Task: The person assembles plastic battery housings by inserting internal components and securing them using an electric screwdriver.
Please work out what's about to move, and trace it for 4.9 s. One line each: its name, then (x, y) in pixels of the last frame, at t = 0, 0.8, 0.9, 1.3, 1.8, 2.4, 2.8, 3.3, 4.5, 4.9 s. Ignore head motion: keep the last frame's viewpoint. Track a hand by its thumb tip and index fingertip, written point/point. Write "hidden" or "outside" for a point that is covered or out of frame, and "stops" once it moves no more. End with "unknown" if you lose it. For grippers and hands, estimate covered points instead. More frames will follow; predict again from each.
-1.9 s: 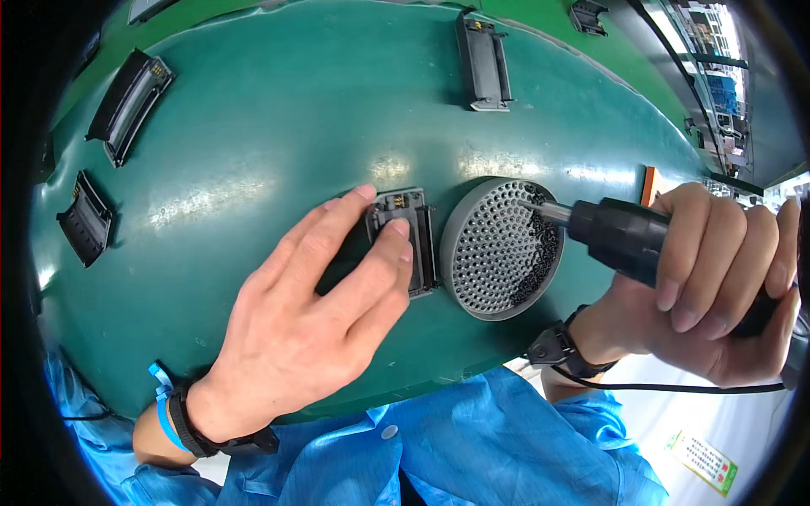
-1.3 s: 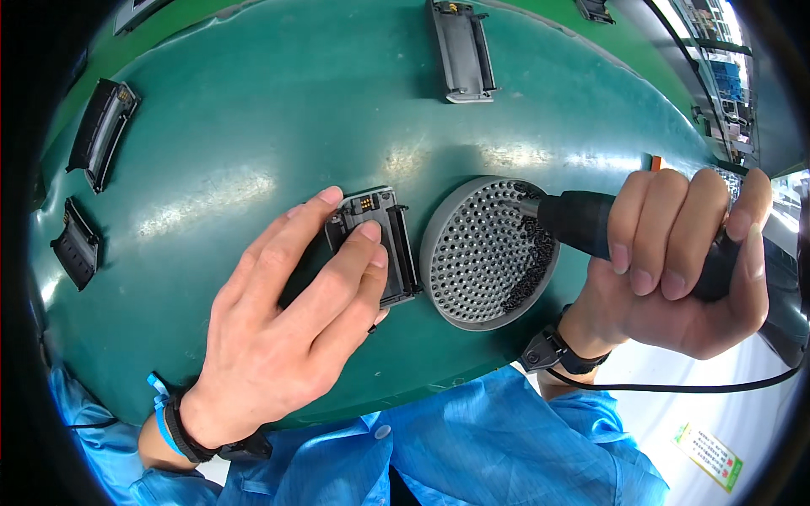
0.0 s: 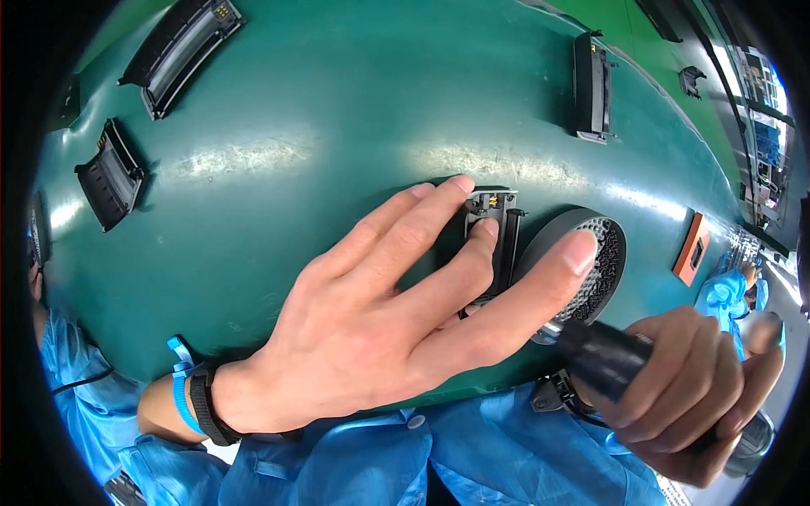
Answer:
black electric screwdriver: (658, 386) (645, 383) (643, 381) (586, 460) (690, 459) (730, 373) (712, 319) (750, 393) (709, 302) (709, 312)
black plastic battery housing: (490, 243) (492, 238) (490, 238) (454, 262) (475, 243) outside outside outside hidden hidden
black plastic battery housing: hidden hidden hidden hidden outside outside outside outside (471, 252) (469, 274)
left hand: (467, 284)/(546, 231) (480, 265)/(541, 230) (479, 264)/(539, 231) (481, 274)/(561, 230) (459, 296)/(532, 226) unknown
right hand: (725, 447)/(735, 401) (702, 436)/(715, 375) (694, 447)/(714, 383) outside (646, 471)/(674, 394) (744, 351)/(737, 336) (731, 290)/(719, 293) (762, 353)/(768, 335) (764, 320)/(755, 305) (767, 329)/(755, 312)

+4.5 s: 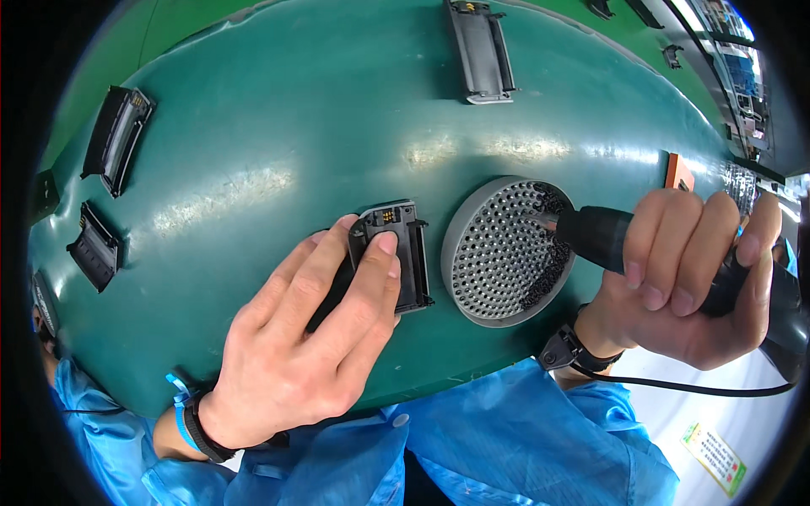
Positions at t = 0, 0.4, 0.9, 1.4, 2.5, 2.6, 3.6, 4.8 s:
black electric screwdriver: (683, 263) (684, 277) (700, 307) (620, 295) (618, 325) (643, 341) (640, 320) (559, 430)
black plastic battery housing: (392, 259) (395, 281) (404, 277) (406, 276) (387, 279) (387, 284) (407, 276) (402, 271)
left hand: (358, 318)/(378, 264) (364, 333)/(375, 290) (381, 325)/(387, 294) (380, 328)/(387, 295) (365, 336)/(375, 302) (367, 334)/(377, 299) (381, 333)/(386, 294) (383, 313)/(388, 298)
right hand: (766, 271)/(748, 254) (772, 284)/(750, 263) (784, 348)/(775, 320) (746, 399)/(749, 319) unknown

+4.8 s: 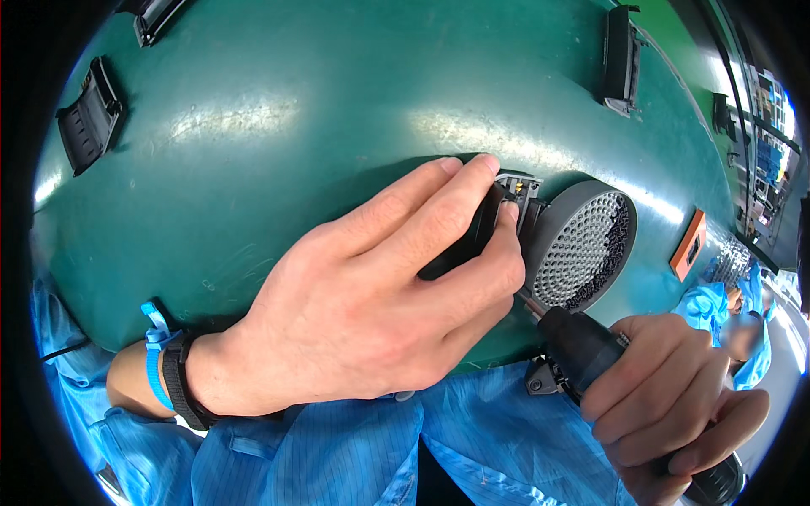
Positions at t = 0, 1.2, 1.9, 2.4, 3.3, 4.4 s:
black electric screwdriver: (639, 398) (697, 368) (679, 350) (705, 356) (678, 333) (737, 346)
black plastic battery housing: (509, 225) (511, 231) (511, 235) (513, 241) (522, 236) (527, 230)
left hand: (456, 262)/(471, 248) (440, 283)/(470, 251) (442, 282)/(473, 253) (447, 291)/(475, 261) (456, 290)/(475, 264) (452, 277)/(495, 247)
right hand: (633, 505)/(687, 453) (726, 453)/(744, 397) (713, 428)/(734, 382) (746, 416)/(753, 382) (725, 438)/(748, 390) (758, 415)/(773, 374)

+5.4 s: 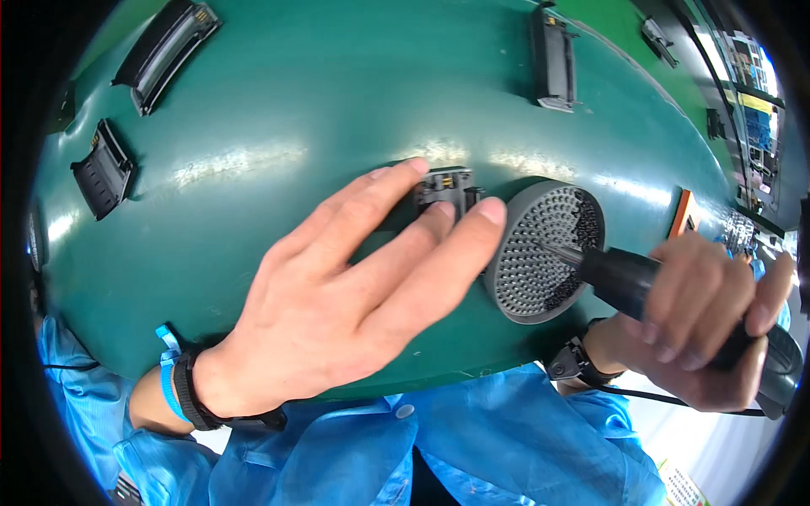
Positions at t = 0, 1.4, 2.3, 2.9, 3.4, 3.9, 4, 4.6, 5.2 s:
black electric screwdriver: (696, 310) (600, 461) (727, 274) (699, 239) (693, 245) (728, 284) (753, 294) (709, 272) (704, 251)
black plastic battery housing: (447, 213) (463, 199) hidden hidden hidden hidden hidden hidden hidden
black plastic battery housing: hidden hidden outside outside outside outside (502, 23) (419, 222) (440, 223)
left hand: (417, 279)/(474, 200) (446, 276)/(512, 199) unknown
right hand: (745, 371)/(758, 312) outside/(625, 483) (725, 235)/(719, 235) (694, 196)/(683, 201) (700, 199)/(684, 209) (749, 247)/(730, 252) (779, 276)/(768, 271) (765, 298)/(757, 274) (765, 272)/(757, 243)

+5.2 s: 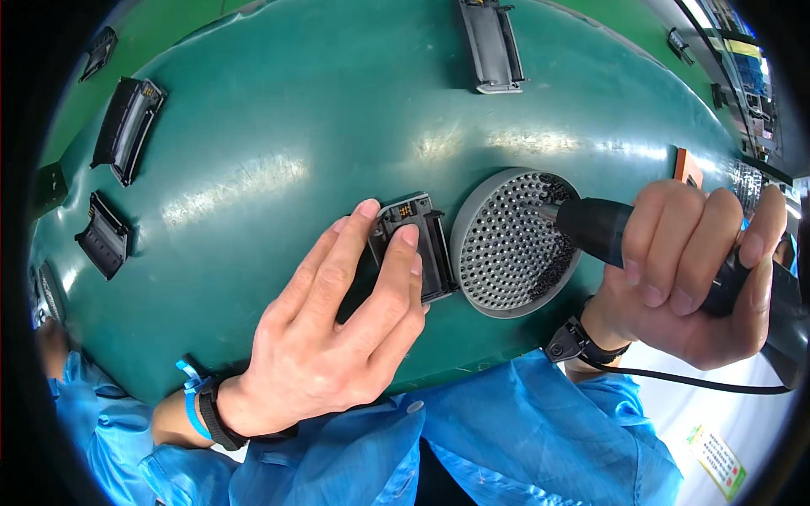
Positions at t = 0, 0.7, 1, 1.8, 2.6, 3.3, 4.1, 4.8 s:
black electric screwdriver: (690, 259) (711, 294) (632, 297) (611, 288) (589, 323) (572, 304) (668, 242) (658, 247)
black plastic battery housing: (413, 249) (425, 255) (427, 256) (427, 253) (427, 250) (430, 249) (411, 244) (418, 248)
left hand: (397, 302)/(396, 267) (398, 308)/(398, 279) (398, 305)/(398, 285) (400, 309)/(398, 282) (398, 310)/(392, 293) (396, 319)/(391, 294) (385, 302)/(389, 269) (386, 302)/(392, 273)

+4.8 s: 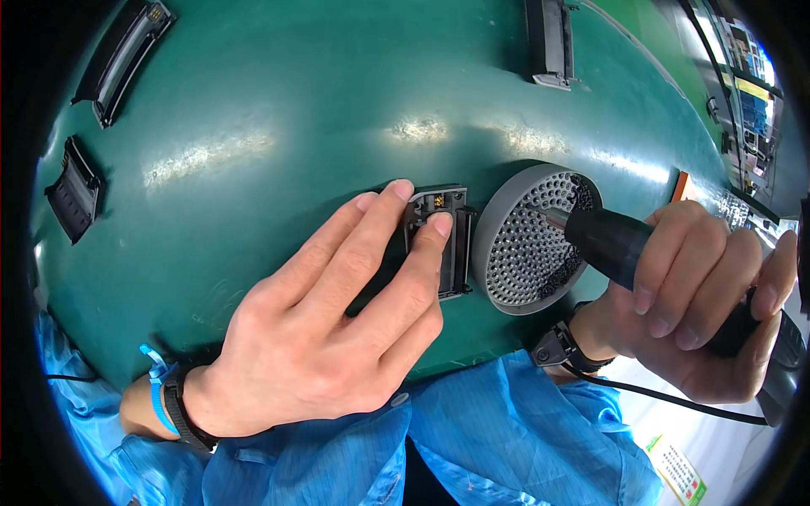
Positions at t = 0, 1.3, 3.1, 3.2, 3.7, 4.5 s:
black electric screwdriver: (690, 288) (615, 391) (698, 260) (698, 257) (701, 256) (699, 235)
left hand: (391, 297)/(404, 267) (402, 279)/(412, 272) (395, 304)/(409, 262) (396, 304)/(410, 261) (404, 306)/(415, 263) (388, 286)/(406, 249)
right hand: (760, 352)/(766, 291) (628, 490)/(693, 420) (785, 305)/(778, 264) (784, 301)/(778, 261) (785, 296)/(776, 261) (798, 254)/(782, 230)

